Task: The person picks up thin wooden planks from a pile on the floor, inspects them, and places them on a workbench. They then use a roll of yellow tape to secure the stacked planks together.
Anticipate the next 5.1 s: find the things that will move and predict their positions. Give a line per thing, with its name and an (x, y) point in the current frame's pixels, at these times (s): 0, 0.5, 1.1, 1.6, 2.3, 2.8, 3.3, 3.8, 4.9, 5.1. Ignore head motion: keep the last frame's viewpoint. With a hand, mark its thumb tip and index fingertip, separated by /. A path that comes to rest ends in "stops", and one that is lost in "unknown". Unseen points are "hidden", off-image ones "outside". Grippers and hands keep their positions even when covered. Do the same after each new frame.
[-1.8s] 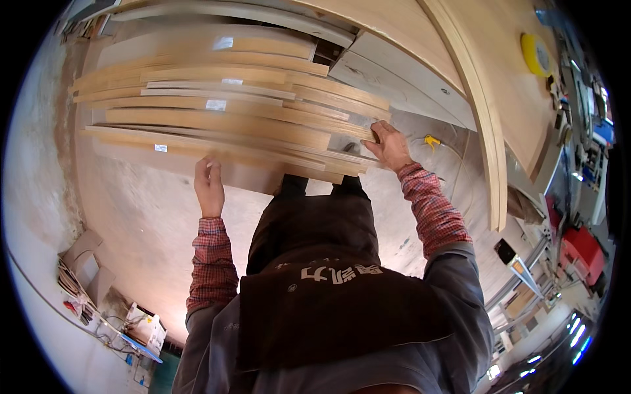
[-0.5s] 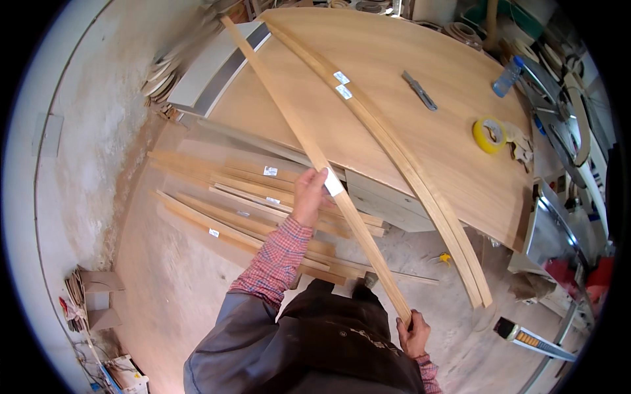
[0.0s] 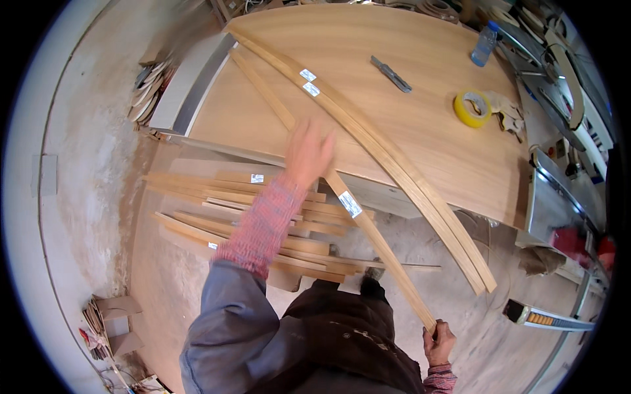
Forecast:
long thin wooden plank with label: (357, 115) (358, 125) (395, 106) (384, 123) stops
thin wooden plank with label: (351, 123) (351, 131) (387, 113) (378, 131) stops
thin wooden plank with label: (314, 153) (329, 166) (366, 145) (363, 136) (363, 136) (363, 136) (363, 136) (363, 136) (363, 136) (373, 124)
thin wooden plank with label: (249, 234) (249, 234) (249, 234) (249, 234) (248, 220) (243, 224) (228, 248) (261, 200) (357, 142) (363, 139)
left hand: (331, 134)/(319, 119) (342, 94)/(330, 79) (376, 66)/(362, 63) (259, 278)/(255, 268) (257, 257)/(257, 252) (217, 213)/(235, 209) (214, 238)/(223, 239) (251, 191)/(269, 192) (360, 115)/(368, 119) (363, 126)/(360, 139)
right hand: (426, 329)/(434, 326) (413, 329)/(422, 322) (434, 266)/(445, 249) (361, 253)/(368, 240) (341, 247)/(341, 238) (347, 257)/(347, 254) (341, 299)/(346, 282) (373, 302)/(379, 282) (448, 285)/(460, 274) (451, 268)/(461, 258)

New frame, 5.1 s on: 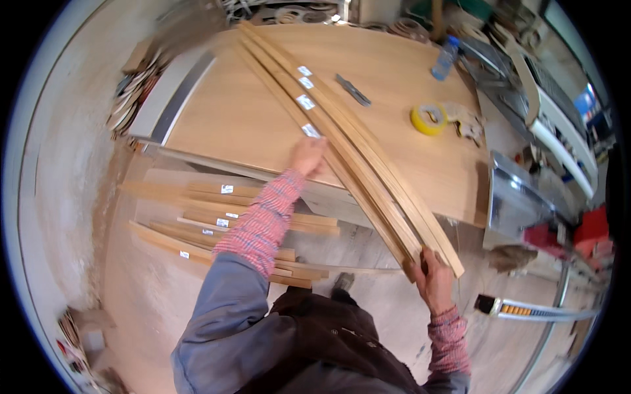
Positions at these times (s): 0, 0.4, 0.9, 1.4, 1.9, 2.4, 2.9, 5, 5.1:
thin wooden plank with label: (333, 136) (341, 157) (331, 163) (328, 140) (325, 141) (336, 175) (338, 177) (323, 132) (323, 132)
thin wooden plank with label: (324, 150) (333, 174) (326, 175) (320, 154) (317, 152) (340, 184) (341, 186) (315, 142) (315, 142)
thin wooden plank with label: (229, 207) (229, 207) (229, 207) (229, 207) (229, 207) hidden hidden (221, 215) (222, 218)
left hand: (324, 139)/(323, 151) (334, 149)/(335, 137) (323, 145)/(324, 138) (335, 153)/(331, 143) (331, 155)/(331, 139) (319, 146)/(322, 134) (321, 146)/(324, 135) (239, 232)/(229, 219) (238, 223)/(235, 212)
right hand: (414, 263)/(423, 253) (434, 268)/(447, 258) (427, 276)/(410, 270) (428, 279)/(419, 271) (426, 277)/(425, 269) (405, 272)/(422, 268) (403, 279)/(419, 274) (319, 241)/(317, 221) (315, 240)/(317, 224)

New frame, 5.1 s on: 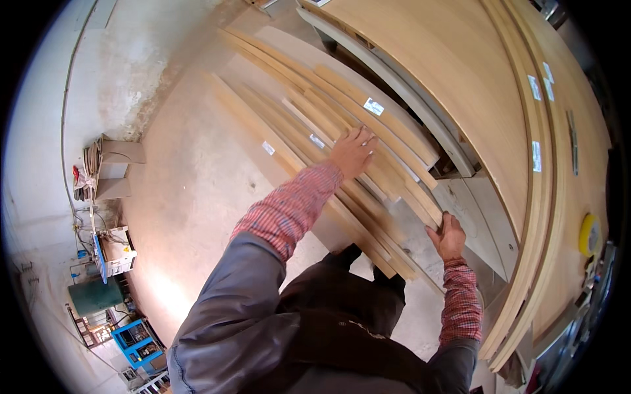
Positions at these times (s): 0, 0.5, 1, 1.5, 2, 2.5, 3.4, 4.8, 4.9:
thin wooden plank with label: (544, 163) (544, 163) (544, 163) (544, 163) (544, 163) (527, 161) (507, 173) (544, 165) (544, 165)
thin wooden plank with label: (535, 169) (535, 169) (535, 169) (535, 169) (535, 169) (517, 163) (500, 179) (538, 173) (538, 173)
thin wooden plank with label: (350, 131) (345, 123) (312, 154) (455, 139) (498, 171) (495, 171) (517, 240) (532, 161) (532, 161)
thin wooden plank with label: hidden hidden (356, 136) (356, 136) (356, 136) (356, 136) hidden (322, 146) (321, 145)
left hand: (370, 155)/(376, 140) (326, 117)/(325, 118) (294, 124)/(307, 128) (450, 116)/(477, 147) (509, 162)/(499, 133) (539, 159)/(538, 123) (530, 128)/(531, 105) (318, 131)/(329, 140) (316, 131)/(327, 140)
right hand: (429, 229)/(443, 216) (437, 249)/(444, 255) (403, 301)/(414, 295) (406, 346)/(413, 347) (433, 346)/(441, 349) (452, 337)/(479, 334) (449, 352)/(467, 352) (411, 271)/(417, 263) (403, 278)/(410, 270)

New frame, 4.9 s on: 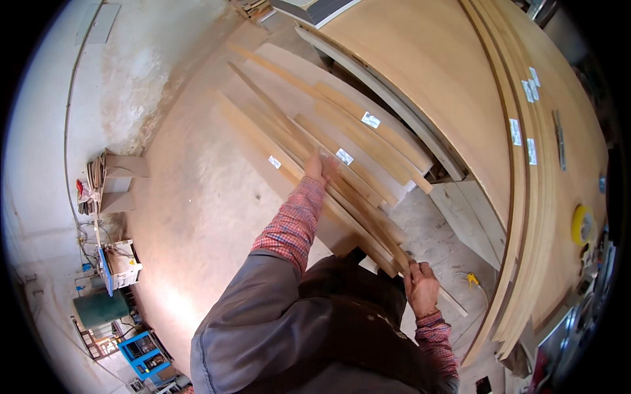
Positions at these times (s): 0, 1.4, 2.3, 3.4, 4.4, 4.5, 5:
thin wooden plank with label: (320, 160) (273, 157) (532, 336) (478, 243) (484, 142) (477, 141) (471, 149)
left hand: (314, 145)/(325, 153) (305, 113)/(329, 146) (538, 255)/(551, 182) (426, 278)/(420, 268) (435, 295)/(435, 281) (434, 299)/(434, 286) (433, 305)/(437, 295)
right hand: (404, 276)/(410, 268) (481, 350)/(503, 344) outside (426, 355)/(435, 351) (474, 205)/(483, 209) (470, 202)/(485, 200) (418, 317)/(430, 301)

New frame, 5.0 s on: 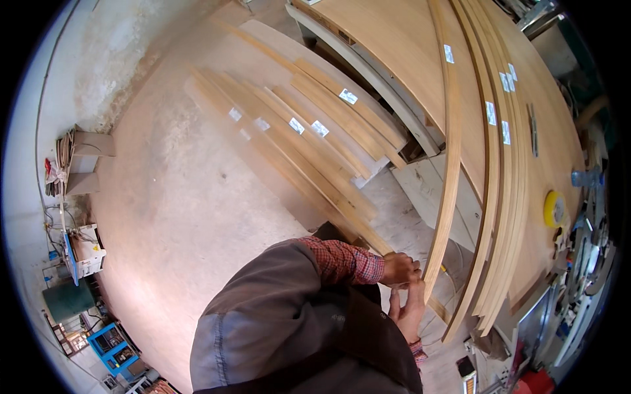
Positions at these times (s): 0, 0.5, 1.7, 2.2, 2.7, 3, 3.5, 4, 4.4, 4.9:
long thin wooden plank with label: (524, 138) (524, 138) (524, 138) (524, 138) (524, 138) (524, 138) (524, 138) (539, 186) (535, 178) (533, 176)
thin wooden plank with label: (519, 139) (519, 139) (519, 139) (519, 139) (519, 139) (519, 139) (519, 139) (530, 181) (526, 176) (526, 176)
thin wooden plank with label: (514, 143) (514, 143) (514, 143) (514, 143) (514, 143) (514, 143) (514, 143) (514, 143) (517, 174) (522, 176)
thin wooden plank with label: (507, 146) (507, 146) (507, 146) (507, 146) (507, 146) (507, 146) (507, 146) (507, 146) (507, 172) (514, 176)
thin wooden plank with label: (493, 146) (493, 146) (493, 146) (493, 146) (472, 207) (474, 208) (485, 199) (476, 157) (487, 166) (504, 176)
thin wooden plank with label: (454, 128) (454, 128) (454, 128) (465, 171) (451, 198) (462, 200) (476, 197) (464, 154) (480, 163) (498, 176)
long thin wooden plank with label: (325, 192) (355, 236) (441, 165) (416, 165) stops
left hand: (407, 284)/(411, 275) (388, 288)/(394, 276) (414, 300)/(431, 283) (443, 248)/(458, 237) (453, 196)/(492, 200) (461, 200)/(487, 197) (470, 206)/(496, 202) (503, 146)/(508, 119) (508, 151)/(511, 127) (527, 156)/(525, 131)
right hand: (396, 291)/(409, 274) (438, 346)/(442, 338) (394, 347)/(405, 346) (425, 316)/(436, 314) (428, 324)/(455, 329) (430, 325)/(453, 325) (439, 324)/(461, 323) (489, 265)/(513, 262) (491, 264)/(515, 259) (509, 264)/(527, 257)

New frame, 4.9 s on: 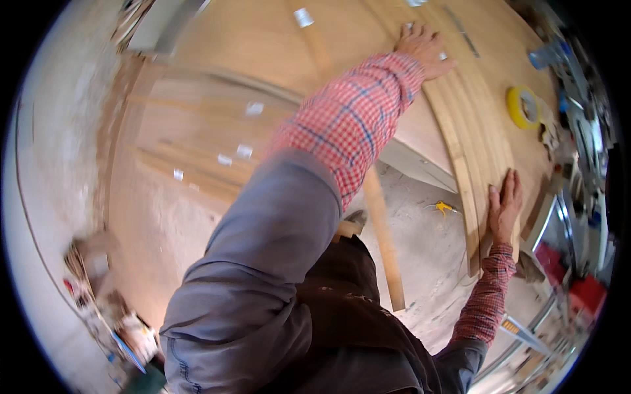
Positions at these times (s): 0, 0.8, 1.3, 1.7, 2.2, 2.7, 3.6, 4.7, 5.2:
long thin wooden plank with label: (471, 79) (476, 104) stops
thin wooden plank with label: (463, 83) (468, 108) stops
thin wooden plank with label: (456, 87) (459, 112) stops
thin wooden plank with label: (448, 91) (451, 115) stops
thin wooden plank with label: (440, 96) (442, 120) stops
thin wooden plank with label: (432, 99) (432, 124) stops
short thin wooden plank with label: hidden (239, 199) (237, 202) (235, 203) (237, 205) (233, 207) (235, 206) (228, 205) (225, 201)
thin wooden plank: hidden (237, 115) (237, 115) (237, 115) (237, 115) (237, 115) (237, 115) (243, 142) (231, 156)
left hand: (451, 61)/(437, 35) (244, 197)/(244, 203) (243, 195)/(243, 198) (238, 194)/(238, 199) (238, 188)/(237, 199) (232, 199)/(233, 205) (232, 199)/(233, 207) (230, 176)/(231, 173) (214, 151)/(233, 150)
right hand: (494, 185)/(512, 167) (340, 229)/(343, 217) (332, 233)/(339, 214) (340, 240)/(337, 235) (333, 243)/(334, 243) (338, 247)/(340, 240) (343, 159)/(351, 147) (335, 194)/(341, 187) (319, 231)/(315, 219)

